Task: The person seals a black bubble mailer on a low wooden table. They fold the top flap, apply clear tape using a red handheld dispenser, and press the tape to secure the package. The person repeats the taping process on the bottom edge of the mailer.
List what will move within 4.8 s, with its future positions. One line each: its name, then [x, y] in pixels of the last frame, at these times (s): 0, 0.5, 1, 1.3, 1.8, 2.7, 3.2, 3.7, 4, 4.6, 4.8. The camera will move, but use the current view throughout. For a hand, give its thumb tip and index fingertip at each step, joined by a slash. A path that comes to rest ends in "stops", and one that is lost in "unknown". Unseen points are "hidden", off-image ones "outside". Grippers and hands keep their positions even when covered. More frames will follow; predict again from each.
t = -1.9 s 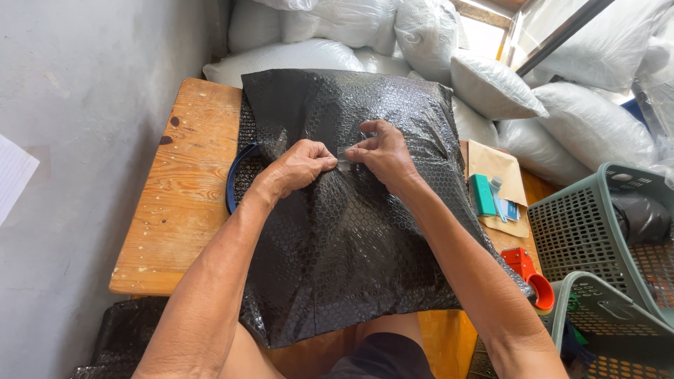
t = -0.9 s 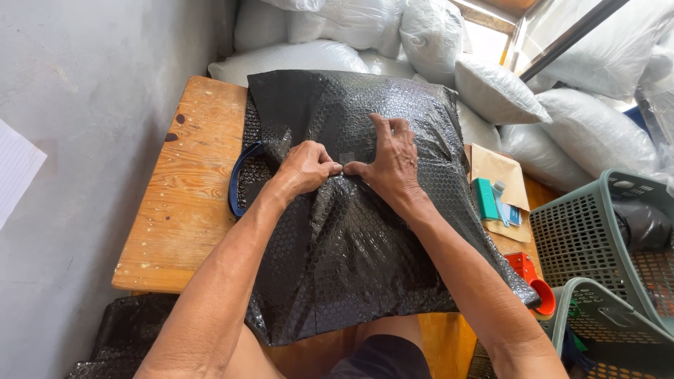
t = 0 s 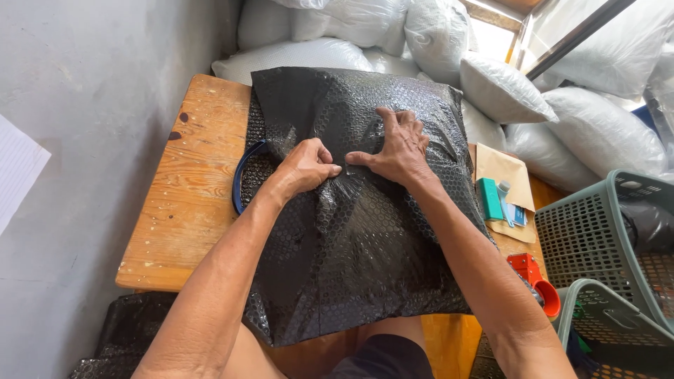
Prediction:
black bubble wrap package: [363, 201] [365, 201] [367, 203] [368, 203] [380, 206] [404, 211] [418, 211] [397, 195] [397, 189] [374, 197] [368, 189]
left hand: [336, 171]/[328, 164] [335, 172]/[329, 163] [334, 171]/[329, 164] [337, 169]/[331, 159] [394, 204]/[367, 169] [394, 193]/[343, 159] [408, 225]/[377, 175] [377, 284]/[409, 268] [283, 228]/[289, 201] [282, 191]/[251, 194] [264, 157]/[230, 144]
right hand: [346, 158]/[378, 110] [341, 193]/[345, 166] [343, 204]/[343, 170] [340, 194]/[364, 145] [349, 208]/[381, 141] [442, 195]/[463, 169] [467, 288]/[491, 249] [434, 307]/[463, 266] outside/[350, 310] [507, 200]/[515, 187] [478, 227]/[488, 212]

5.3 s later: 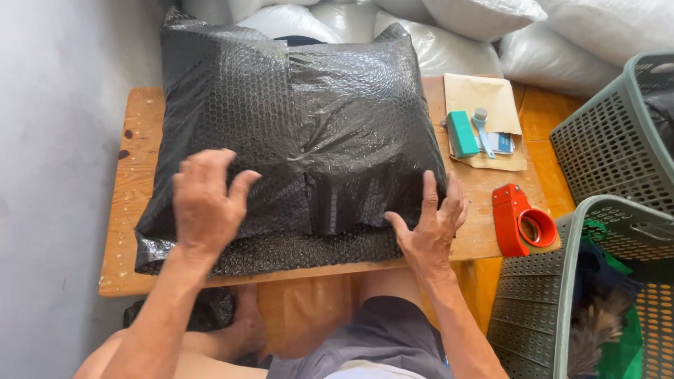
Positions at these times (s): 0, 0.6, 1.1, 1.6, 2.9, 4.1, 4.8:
left hand: [257, 174]/[234, 153] [332, 222]/[327, 200] [339, 192]/[332, 190] [337, 195]/[330, 187] [148, 199]/[194, 198] [175, 219]/[199, 229] [150, 198]/[175, 211]
right hand: [385, 214]/[428, 173] [338, 212]/[343, 201] [380, 189]/[362, 196] [419, 194]/[403, 185] [418, 192]/[405, 186] [316, 192]/[296, 194] [324, 202]/[309, 197]

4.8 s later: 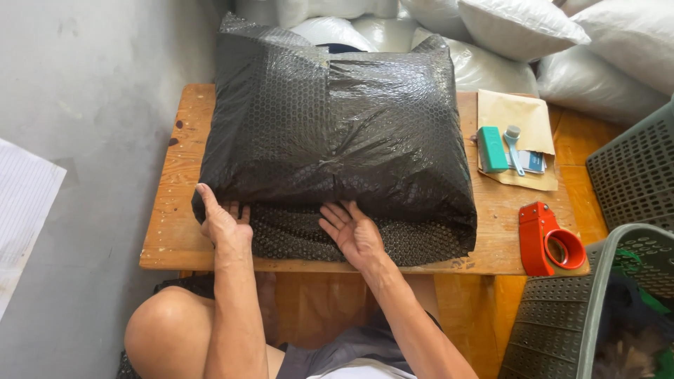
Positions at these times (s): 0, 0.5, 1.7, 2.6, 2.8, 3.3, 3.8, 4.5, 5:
left hand: [198, 180]/[215, 196] [216, 178]/[218, 191] [353, 196]/[345, 192] [422, 216]/[400, 222] [438, 217]/[417, 223] [429, 205]/[414, 206] [420, 208]/[421, 213] [440, 210]/[443, 209] [447, 215]/[437, 208]
right hand: [352, 203]/[338, 197] [457, 204]/[425, 193] [455, 245]/[485, 243] [459, 246]/[477, 239] [455, 242]/[479, 237] [453, 246]/[472, 238] [447, 223]/[454, 206] [441, 215]/[443, 204] [437, 250]/[456, 248]

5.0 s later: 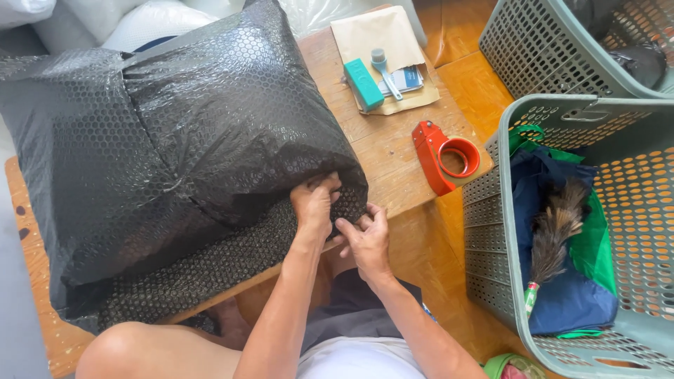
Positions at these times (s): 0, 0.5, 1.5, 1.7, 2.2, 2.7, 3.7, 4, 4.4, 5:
black bubble wrap package: [177, 164] [180, 164] [181, 166] [185, 167] [183, 179] [203, 168] [184, 176] stops
red tape dispenser: [443, 157] [443, 157] [443, 157] [443, 157] [443, 157] [443, 157] [439, 159] [407, 256] [348, 301] [338, 311]
left hand: [339, 178]/[330, 173] [337, 171]/[332, 170] [369, 184]/[350, 178] [357, 182]/[355, 179] [175, 248]/[147, 247] [88, 286]/[59, 300] unknown
right hand: [339, 221]/[361, 206] [346, 215]/[354, 214] [346, 222]/[355, 218] [345, 226]/[353, 220] [347, 234]/[367, 230] [223, 335]/[233, 333] [422, 178]/[445, 172] [404, 269]/[400, 254] [352, 317]/[347, 300] [338, 328]/[338, 320]

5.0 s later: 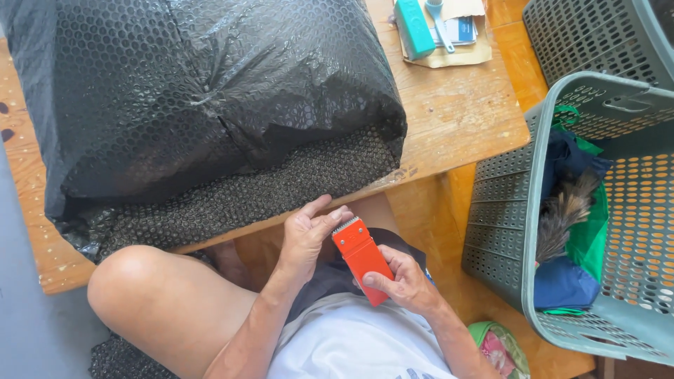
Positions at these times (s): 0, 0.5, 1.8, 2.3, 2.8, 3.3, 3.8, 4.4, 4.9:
red tape dispenser: [363, 259] [367, 259] [369, 257] [371, 255] [400, 232] [463, 115] stops
piece of clear tape: hidden hidden hidden hidden [371, 205] [369, 206] [370, 198] [381, 207] [381, 218]
left hand: [340, 211]/[328, 194] [338, 211]/[326, 195] [331, 220]/[341, 190] [367, 239]/[349, 188] [369, 238]/[355, 189] [358, 239]/[349, 183] [348, 233]/[349, 179] [382, 252]/[367, 193] [385, 256]/[367, 195]
right hand: [363, 276]/[359, 268] [356, 284]/[365, 270] [359, 280]/[370, 269] [359, 281]/[366, 264] [385, 250]/[397, 243] [432, 136]/[461, 127] [408, 179]/[407, 171] [382, 212]/[380, 202] [381, 215]/[381, 209]

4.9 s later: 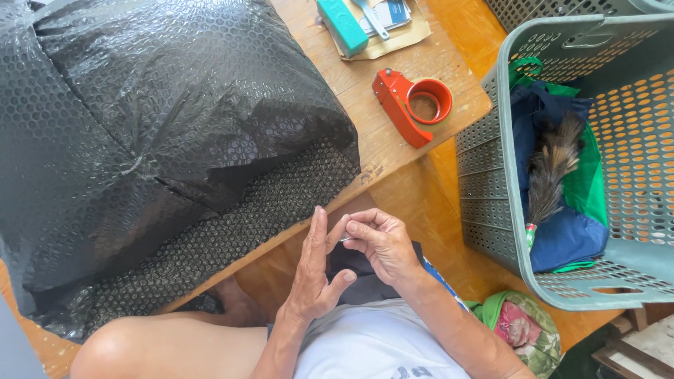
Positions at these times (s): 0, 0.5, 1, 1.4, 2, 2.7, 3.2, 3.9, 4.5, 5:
red tape dispenser: [411, 105] [411, 105] [411, 105] [411, 105] [411, 105] [411, 105] [411, 105] [411, 105] [404, 131] [357, 256]
piece of clear tape: [347, 231] [346, 232] [346, 225] [336, 227] [342, 230] [418, 186] [424, 168] hidden hidden hidden
left hand: [352, 273]/[323, 214] [357, 280]/[333, 222] [337, 242]/[289, 204] [335, 233]/[294, 207] [340, 240]/[300, 204] [330, 239]/[300, 207] [331, 238]/[309, 211] [332, 234]/[317, 217] [304, 233]/[324, 217] [276, 245]/[298, 208]
right hand: [350, 225]/[349, 219] [351, 231]/[356, 228] [357, 231]/[360, 223] [348, 233]/[348, 220] [345, 230]/[351, 213] [421, 176]/[439, 171] [426, 153]/[444, 152] [446, 143]/[462, 135] [393, 148]/[413, 142] [355, 265]/[356, 257]

